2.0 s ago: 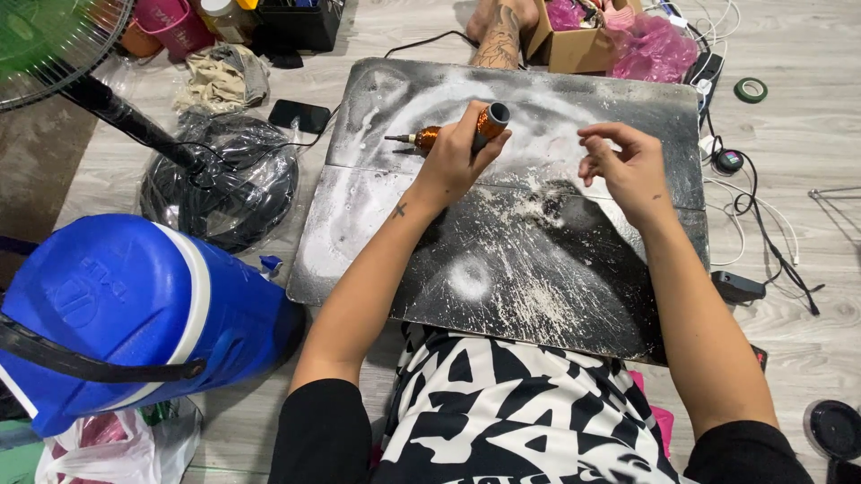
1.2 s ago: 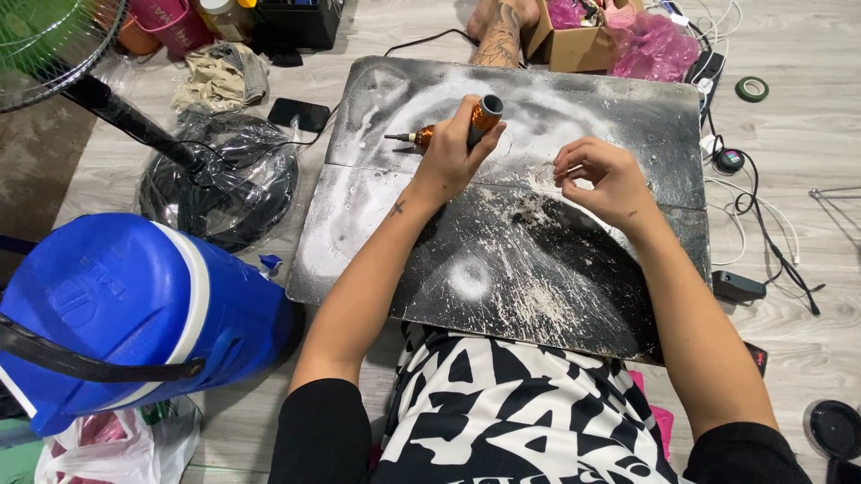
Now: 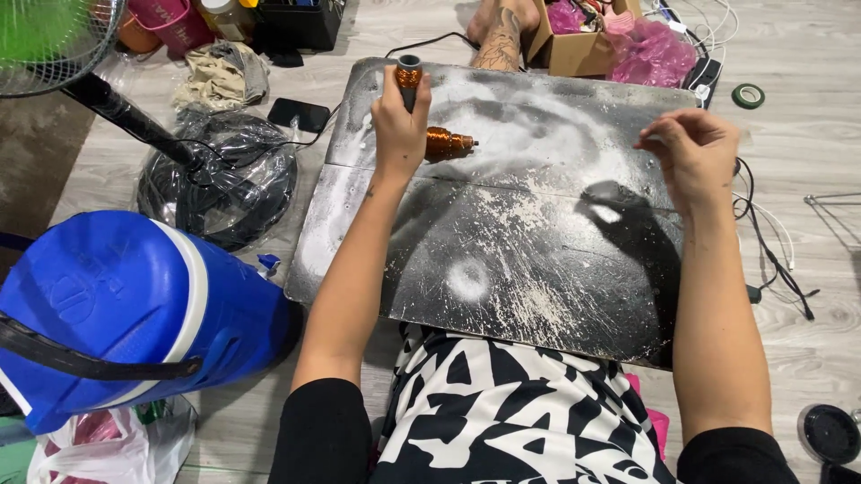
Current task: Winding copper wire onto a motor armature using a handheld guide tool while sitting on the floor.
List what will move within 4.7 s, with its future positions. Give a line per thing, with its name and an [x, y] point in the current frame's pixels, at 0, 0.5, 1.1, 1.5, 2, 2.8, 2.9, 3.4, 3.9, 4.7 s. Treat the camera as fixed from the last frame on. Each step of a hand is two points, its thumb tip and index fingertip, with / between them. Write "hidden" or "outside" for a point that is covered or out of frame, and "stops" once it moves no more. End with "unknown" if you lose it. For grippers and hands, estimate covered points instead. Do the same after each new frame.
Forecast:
grey plastic tube wound with copper wire: [406, 86] [452, 108] [446, 104] [422, 94] [396, 85] stops
left hand: [428, 77]/[422, 77] [478, 108]/[467, 102] [471, 102]/[463, 100] [446, 87]/[439, 86] [418, 73]/[412, 76] stops
right hand: [659, 122]/[663, 119] [547, 188]/[546, 153] [547, 193]/[540, 152] [593, 157]/[587, 136] [652, 122]/[649, 116] [693, 126]/[693, 128] [690, 127]/[690, 130] [674, 136]/[672, 138] [674, 133]/[654, 128] [713, 94]/[715, 83]

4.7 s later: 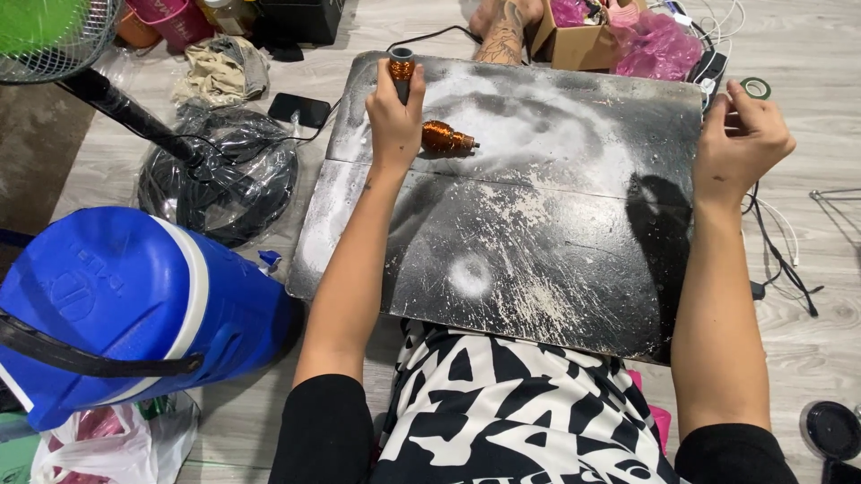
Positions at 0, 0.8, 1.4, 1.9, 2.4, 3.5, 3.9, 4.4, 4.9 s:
grey plastic tube wound with copper wire: [401, 79] [404, 80] [404, 81] [406, 80] [405, 77] [411, 78] [448, 94] [484, 115] [481, 110]
left hand: [421, 67]/[415, 68] [423, 67]/[418, 70] [423, 68]/[419, 73] [426, 67]/[419, 71] [423, 66]/[418, 67] [430, 68]/[426, 71] [470, 89]/[463, 86] [508, 118]/[499, 103] [505, 112]/[503, 104]
right hand: [725, 91]/[728, 80] [747, 105]/[736, 83] [761, 104]/[770, 126] [829, 114]/[763, 147] [847, 143]/[777, 158] [728, 122]/[725, 99] [707, 113]/[726, 97] [563, 150]/[567, 126] [550, 167]/[554, 153]

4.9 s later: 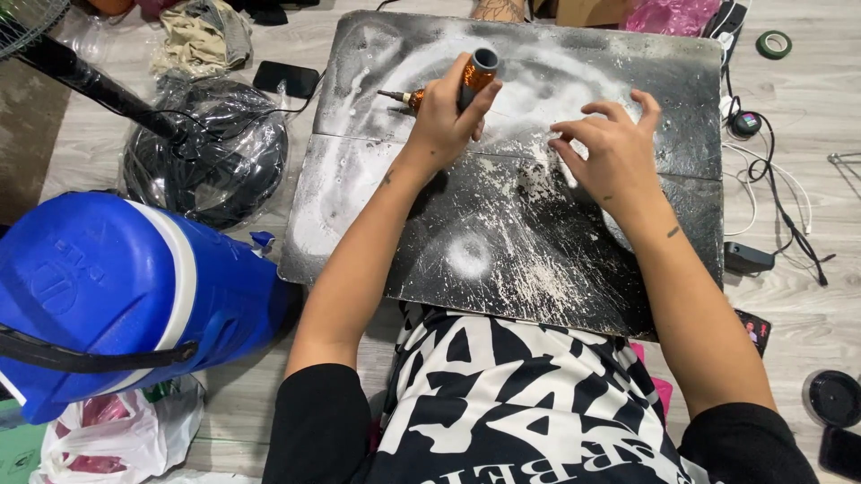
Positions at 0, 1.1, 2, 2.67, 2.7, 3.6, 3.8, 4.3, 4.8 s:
grey plastic tube wound with copper wire: [472, 82] [519, 123] [515, 187] [509, 145] [509, 151] [505, 151] [503, 140] [507, 162] [506, 165]
left hand: [498, 84]/[496, 74] [550, 131]/[545, 107] [527, 196]/[526, 179] [524, 155]/[520, 141] [526, 160]/[522, 146] [515, 159]/[510, 146] [516, 153]/[510, 134] [520, 178]/[516, 170] [519, 179]/[506, 180]
right hand: [548, 142]/[553, 128] [543, 145]/[544, 144] [556, 149]/[556, 144] [545, 156]/[546, 155] [545, 157]/[546, 154] [542, 171]/[543, 169] [540, 168]/[542, 166] [544, 168]/[542, 161] [537, 179]/[533, 176]

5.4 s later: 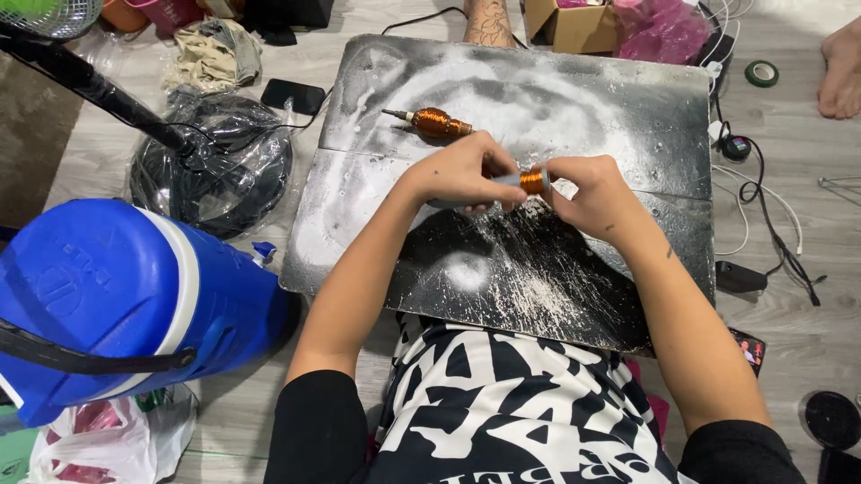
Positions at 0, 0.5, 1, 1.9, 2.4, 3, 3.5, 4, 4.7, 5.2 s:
grey plastic tube wound with copper wire: [506, 183] [507, 185] [503, 165] [507, 210] [499, 164] [509, 209] [502, 165] [501, 159] [508, 207] [503, 167]
left hand: [519, 199]/[516, 197] [515, 197]/[508, 196] [519, 171]/[508, 184] [520, 224]/[520, 215] [517, 173]/[511, 172] [522, 222]/[519, 222] [519, 176]/[516, 177] [529, 164]/[508, 183] [528, 222]/[531, 214] [526, 179]/[523, 177]
right hand: [538, 182]/[540, 185] [536, 186]/[538, 185] [535, 186]/[534, 182] [541, 179]/[539, 175] [537, 179]/[535, 176] [546, 169]/[543, 167] [539, 183]/[542, 182] [542, 175]/[532, 159] [549, 178]/[545, 174] [540, 180]/[541, 179]

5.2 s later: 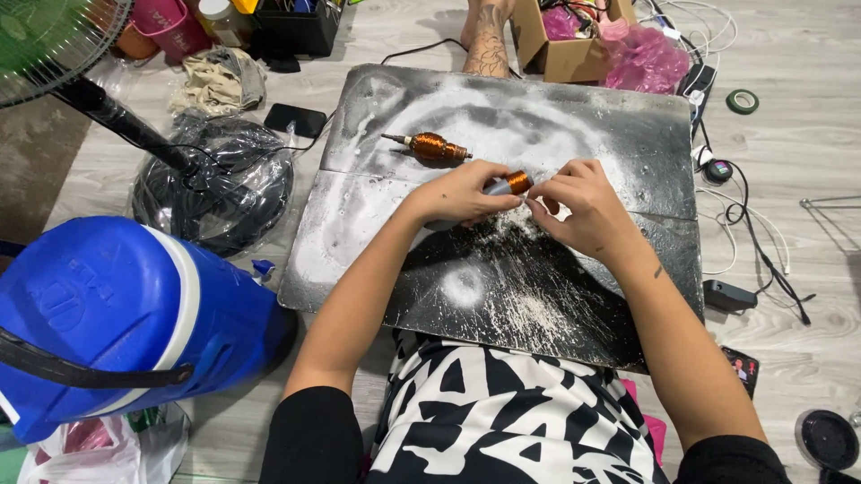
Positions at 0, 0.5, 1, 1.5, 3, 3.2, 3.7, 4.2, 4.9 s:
grey plastic tube wound with copper wire: [496, 188] [492, 163] [481, 156] [496, 169] [501, 230] [500, 206] [500, 183] [504, 225] [503, 184]
left hand: [518, 200]/[515, 198] [523, 159]/[517, 176] [507, 143]/[503, 159] [525, 163]/[518, 177] [511, 243]/[499, 248] [514, 218]/[502, 222] [528, 194]/[503, 214] [521, 239]/[502, 246] [532, 187]/[514, 202]
right hand: [531, 201]/[532, 200] [535, 196]/[534, 180] [540, 181]/[537, 182] [534, 186]/[536, 159] [531, 209]/[533, 204] [529, 213]/[530, 209] [537, 203]/[526, 194] [536, 208]/[533, 204] [534, 201]/[533, 196]

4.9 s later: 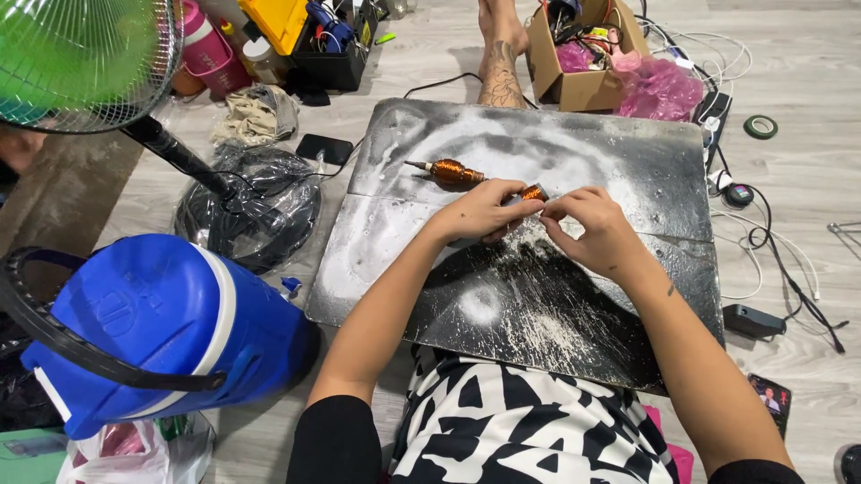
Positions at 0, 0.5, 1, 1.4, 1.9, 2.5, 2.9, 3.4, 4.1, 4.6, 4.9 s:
grey plastic tube wound with copper wire: [514, 203] [512, 206] [499, 179] [495, 180] [488, 171] [494, 178] [492, 179] [493, 179] [492, 178] [492, 167] [490, 161]
left hand: [542, 207]/[525, 220] [540, 217]/[534, 209] [525, 160]/[523, 177] [510, 147]/[519, 160] [491, 136]/[503, 149] [504, 147]/[513, 156] [507, 145]/[514, 159] [512, 148]/[519, 158] [507, 143]/[514, 158] stops
right hand: [544, 219]/[544, 215] [546, 217]/[544, 215] [548, 215]/[542, 176] [545, 214]/[547, 167] [542, 205]/[555, 174] [544, 195]/[551, 187] [551, 201]/[561, 200] [554, 200]/[554, 208] [577, 193]/[549, 173] [569, 203]/[559, 201] [563, 199]/[554, 178]

